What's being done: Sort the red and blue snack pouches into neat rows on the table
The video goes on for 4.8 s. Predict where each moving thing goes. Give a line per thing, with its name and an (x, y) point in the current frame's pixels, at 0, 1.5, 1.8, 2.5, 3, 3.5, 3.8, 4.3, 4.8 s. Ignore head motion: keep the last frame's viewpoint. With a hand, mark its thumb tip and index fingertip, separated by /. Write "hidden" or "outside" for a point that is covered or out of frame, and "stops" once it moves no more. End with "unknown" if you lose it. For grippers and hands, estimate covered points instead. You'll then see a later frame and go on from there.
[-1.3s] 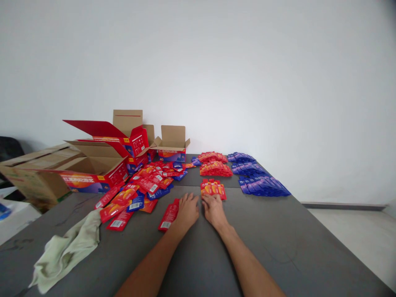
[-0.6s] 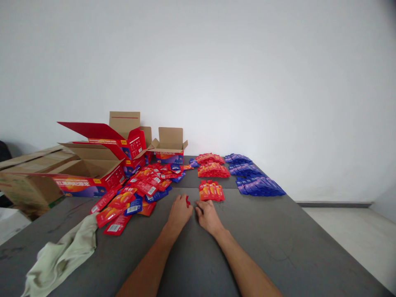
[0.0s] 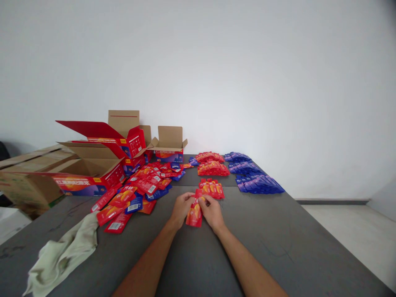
red snack pouch: (195, 211) (198, 200) (194, 192) (198, 188) (205, 185) (212, 183) stops
row of red snack pouches: (212, 189) (212, 189) (212, 189) (212, 186) (218, 184) (224, 183) (224, 182) (225, 186) (225, 186)
left hand: (196, 198)/(198, 196) (199, 204)/(196, 201) (195, 198)/(189, 192) (198, 195)/(200, 191) (214, 194)/(214, 192) (221, 192)/(221, 187) (220, 193)/(220, 186) (190, 196)/(190, 188) (152, 186)/(149, 179)
right hand: (201, 198)/(198, 199) (202, 196)/(204, 205) (204, 200)/(203, 192) (211, 197)/(209, 191) (220, 195)/(216, 189) (227, 193)/(223, 186) (225, 193)/(222, 185) (195, 197)/(191, 188) (156, 196)/(159, 181)

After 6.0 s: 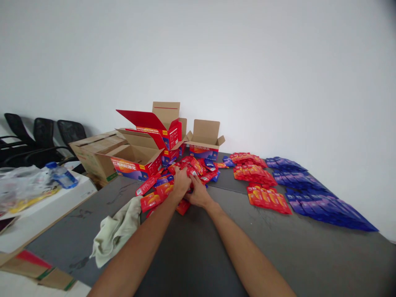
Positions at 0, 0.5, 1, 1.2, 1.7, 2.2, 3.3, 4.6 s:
red snack pouch: hidden (203, 201) (220, 217) (227, 219) (237, 213) (244, 207) (239, 209) (242, 213)

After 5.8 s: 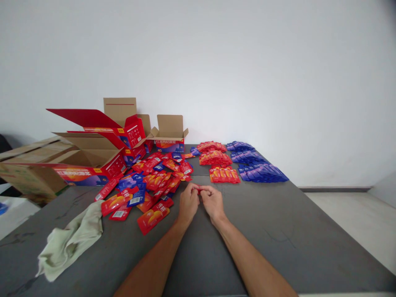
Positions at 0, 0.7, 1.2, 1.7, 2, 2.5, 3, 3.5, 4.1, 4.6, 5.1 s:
red snack pouch: (199, 191) (201, 189) (196, 181) (199, 181) (203, 189) (196, 202) (197, 203) (199, 189) (203, 182) (208, 172) (209, 172)
left hand: (196, 190)/(200, 190) (197, 191)/(199, 191) (197, 188)/(193, 185) (200, 192)/(198, 186) (206, 197)/(202, 190) (196, 187)/(196, 186) (196, 185)/(196, 185) (207, 197)/(205, 188) (203, 187)/(197, 178) (208, 180)/(211, 173) (209, 181)/(210, 173)
right hand: (202, 191)/(199, 189) (202, 192)/(198, 191) (200, 190)/(201, 183) (203, 190)/(205, 193) (208, 185)/(206, 189) (199, 190)/(199, 196) (200, 189)/(200, 196) (206, 185)/(201, 189) (206, 188)/(208, 181) (213, 180)/(211, 176) (214, 181)/(212, 177)

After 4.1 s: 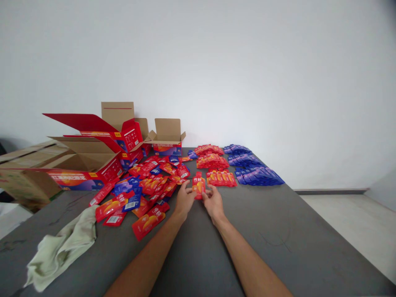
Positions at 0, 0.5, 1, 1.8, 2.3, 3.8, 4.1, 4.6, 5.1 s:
red snack pouch: (199, 186) (205, 175) stops
red snack pouch: hidden hidden hidden (167, 181) (191, 190) (193, 181) (199, 176) stops
left hand: (198, 191)/(193, 181) (205, 184)/(207, 176) (205, 185)/(206, 177) (178, 185)/(183, 179) (184, 181)/(180, 178) (195, 187)/(191, 180) (198, 179)/(196, 173) (199, 181)/(197, 180) (200, 184)/(199, 180)
right hand: (202, 191)/(204, 185) (209, 184)/(207, 179) (210, 185)/(208, 180) (196, 193)/(193, 184) (196, 191)/(196, 190) (199, 193)/(197, 183) (207, 189)/(206, 178) stops

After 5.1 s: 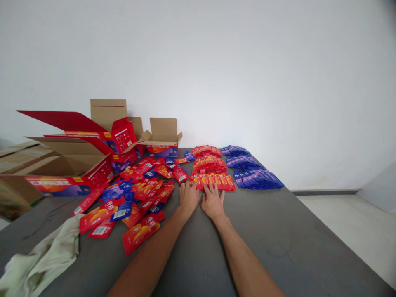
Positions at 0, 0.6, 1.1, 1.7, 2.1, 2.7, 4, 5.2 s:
red snack pouch: (180, 174) (179, 174) (175, 182) (194, 185) (196, 186) (230, 179) (229, 182) (229, 182)
left hand: (197, 189)/(196, 184) (192, 184)/(189, 180) (179, 189)/(180, 181) (190, 197)/(185, 192) (194, 194)/(192, 186) (226, 186)/(225, 181) (200, 193)/(200, 188) (189, 193)/(197, 190)
right hand: (204, 196)/(204, 186) (201, 197)/(199, 185) (199, 198)/(197, 187) (201, 191)/(199, 189) (201, 193)/(202, 187) (236, 185)/(232, 182) (212, 190)/(209, 186) (206, 188)/(197, 195)

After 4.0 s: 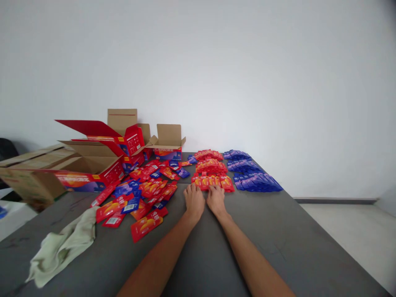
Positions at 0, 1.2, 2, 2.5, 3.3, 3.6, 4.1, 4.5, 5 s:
red snack pouch: hidden (192, 190) (188, 194) (195, 192) (197, 187) (211, 180) (217, 178) (216, 180) (217, 182)
left hand: (199, 192)/(200, 188) (190, 191)/(196, 189) (187, 189)/(184, 195) (198, 201)/(197, 197) (197, 195)/(200, 195) (196, 195)/(197, 190) (191, 197)/(192, 191) (190, 198)/(192, 191) (179, 199)/(180, 193)
right hand: (211, 190)/(208, 187) (204, 187)/(196, 193) (192, 200)/(192, 203) (199, 195)/(199, 199) (199, 200)/(203, 188) (209, 192)/(216, 184) (216, 187)/(220, 183) (214, 187)/(220, 185) (195, 197)/(195, 194)

